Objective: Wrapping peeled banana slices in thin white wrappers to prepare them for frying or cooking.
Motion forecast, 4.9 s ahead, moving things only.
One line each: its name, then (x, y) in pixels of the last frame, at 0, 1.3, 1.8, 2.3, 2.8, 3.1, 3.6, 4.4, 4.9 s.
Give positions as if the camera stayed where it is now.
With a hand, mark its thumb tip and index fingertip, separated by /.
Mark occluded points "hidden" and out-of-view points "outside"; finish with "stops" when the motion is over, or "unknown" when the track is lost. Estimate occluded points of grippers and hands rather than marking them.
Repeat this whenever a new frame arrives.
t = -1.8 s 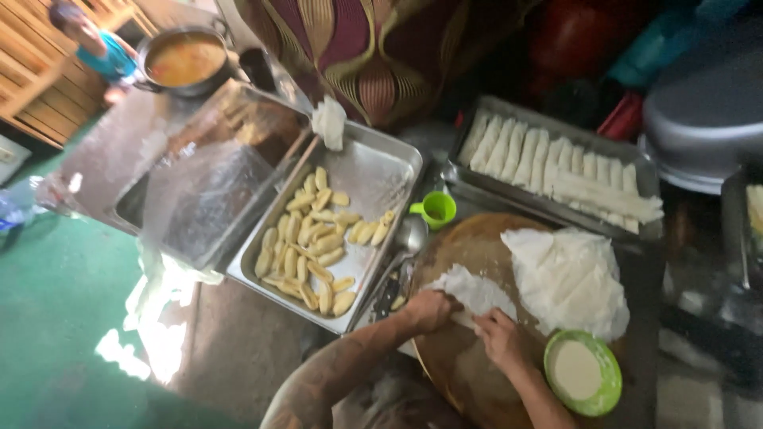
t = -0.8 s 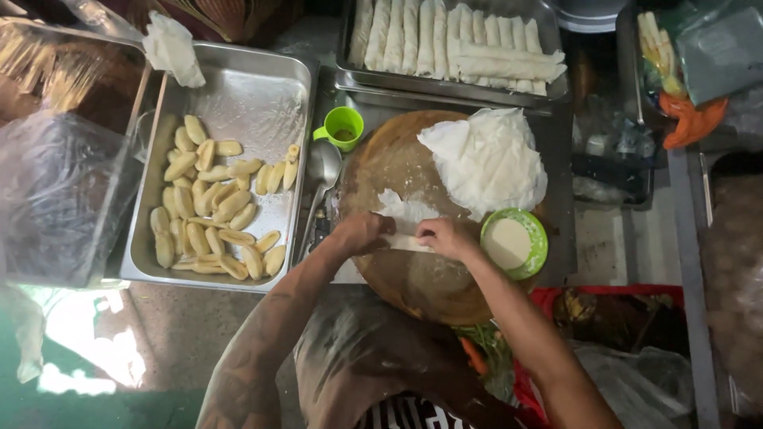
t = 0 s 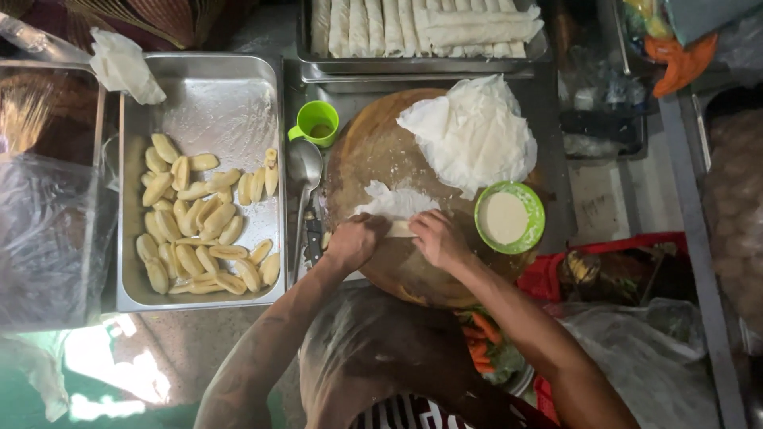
left hand: (381, 234)/(374, 238) (380, 221)/(380, 212) (378, 232)/(384, 225) (381, 236)/(386, 227) (366, 230)/(368, 230) (382, 211)/(373, 229) (381, 221)/(376, 221) (374, 215)/(370, 220) (380, 228)/(381, 226)
right hand: (415, 238)/(410, 230) (415, 226)/(409, 224) (415, 219)/(414, 223) (413, 237)/(408, 227) (416, 226)/(415, 219) (414, 225)/(411, 216) (403, 231)/(399, 216) (451, 216)/(451, 196) (488, 232)/(488, 221)

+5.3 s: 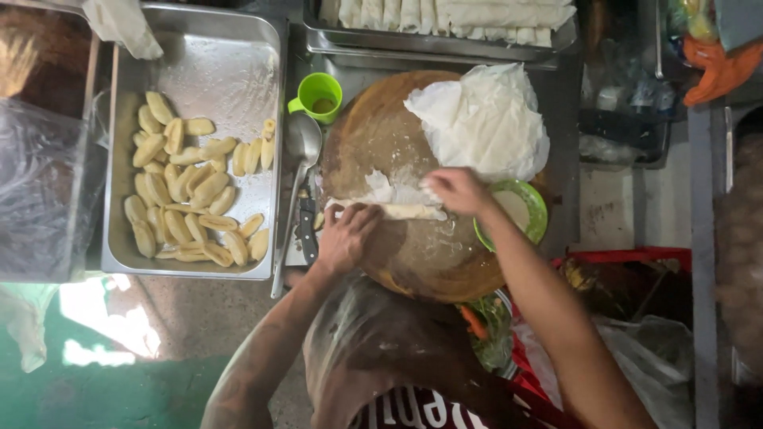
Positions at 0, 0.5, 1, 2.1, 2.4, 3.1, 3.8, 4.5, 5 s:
rolled banana in white wrapper: (385, 210) (366, 211) (375, 208) (377, 206) (376, 207) (381, 204) (372, 209) (364, 212) (381, 203)
right hand: (429, 184)/(426, 184) (347, 186)/(343, 194) (396, 195)/(398, 194) (411, 209)/(409, 202) (401, 232)/(402, 218) (483, 234)/(488, 229) (366, 173)/(375, 185) (345, 181)/(349, 190) (422, 190)/(427, 186)

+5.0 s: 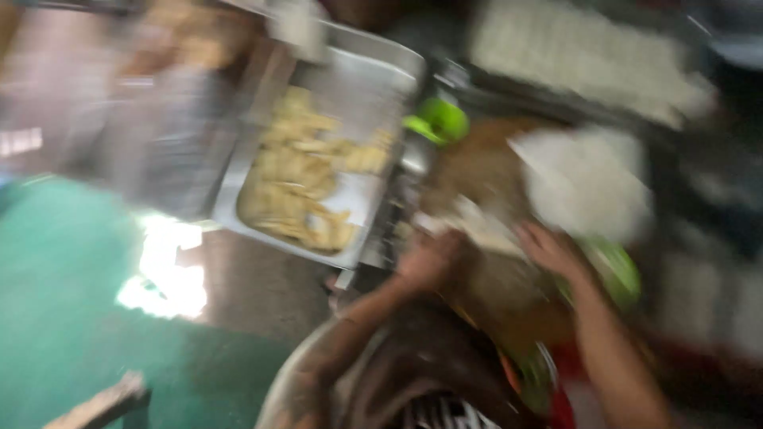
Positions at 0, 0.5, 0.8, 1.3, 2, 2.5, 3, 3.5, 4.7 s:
rolled banana in white wrapper: (473, 232) (482, 237) (480, 236) (472, 230) (477, 229) (484, 227) (487, 230) (486, 227) (492, 227)
left hand: (448, 256)/(462, 246) (461, 266)/(473, 242) (460, 262)/(473, 240) (458, 256)/(468, 247) (464, 233)/(454, 237) (488, 209)/(476, 213) (461, 229)/(455, 230) (476, 212)/(463, 222) (482, 227)/(484, 217)
right hand: (520, 231)/(521, 228) (492, 280)/(498, 257) (479, 292)/(485, 262) (485, 253)/(486, 238) (488, 245)/(491, 234) (492, 237)/(493, 231) (494, 249)/(493, 232) (498, 240)/(498, 228) (506, 239)/(506, 227)

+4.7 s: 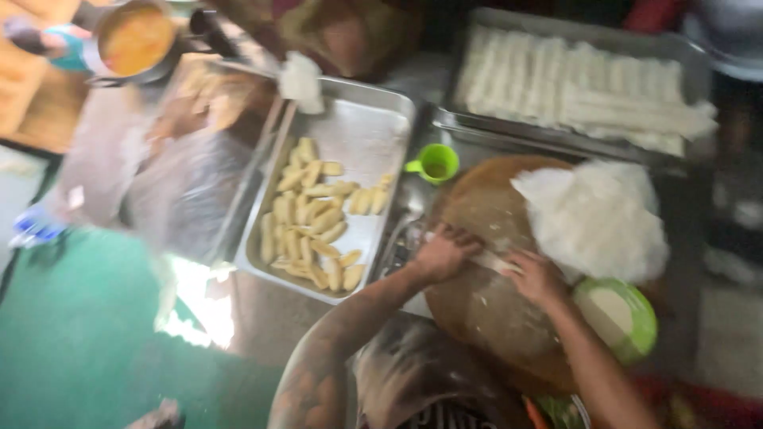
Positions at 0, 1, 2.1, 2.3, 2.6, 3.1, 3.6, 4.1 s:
rolled banana in white wrapper: (489, 260) (483, 249) (500, 238) (495, 247) (489, 254) (484, 256) (480, 258) (475, 257)
left hand: (476, 261)/(478, 251) (476, 248)/(462, 242) (482, 242)/(494, 227) (479, 251)/(492, 237) (471, 257)/(476, 246) (468, 260)/(471, 253) (448, 242)/(464, 237) (447, 259)/(458, 246)
right hand: (505, 271)/(505, 258) (508, 265)/(510, 253) (573, 309)/(585, 300) (569, 325)/(574, 320) (551, 295)/(549, 284) (483, 281)/(491, 267) (442, 294)/(454, 268) (578, 320)/(588, 315)

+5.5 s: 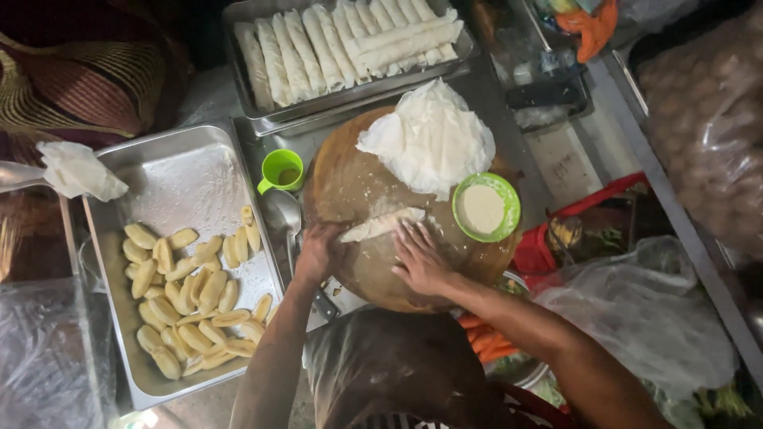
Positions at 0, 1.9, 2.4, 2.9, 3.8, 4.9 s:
rolled banana in white wrapper: (372, 226) (378, 29) (389, 18) stops
thin white wrapper: hidden hidden (418, 117) (421, 104) (357, 257) (364, 255)
right hand: (391, 269)/(392, 235) (384, 23)/(378, 21) (424, 117)/(419, 107) (436, 107)/(442, 106) (382, 232)/(386, 219) (475, 103)/(476, 101)

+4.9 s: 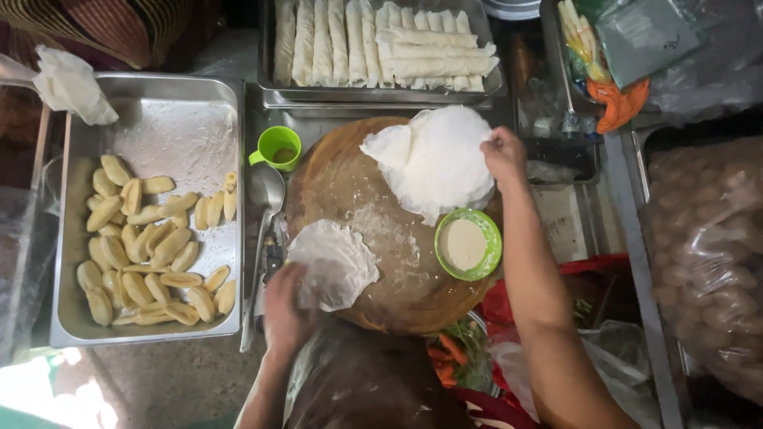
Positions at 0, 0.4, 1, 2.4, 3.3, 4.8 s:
thin white wrapper: (446, 155) (434, 156) (353, 252) stops
peeled banana slices: hidden hidden hidden (144, 322) (318, 263) (341, 279)
left hand: (317, 290)/(305, 267) (356, 274)/(341, 246) (308, 290)/(302, 265) (97, 393)/(78, 385) (247, 309)/(240, 286) (332, 296)/(327, 276)
right hand: (486, 146)/(488, 144) (462, 154)/(464, 149) (398, 256)/(408, 246) (148, 335)/(151, 318) (322, 275)/(312, 259) (353, 276)/(350, 266)

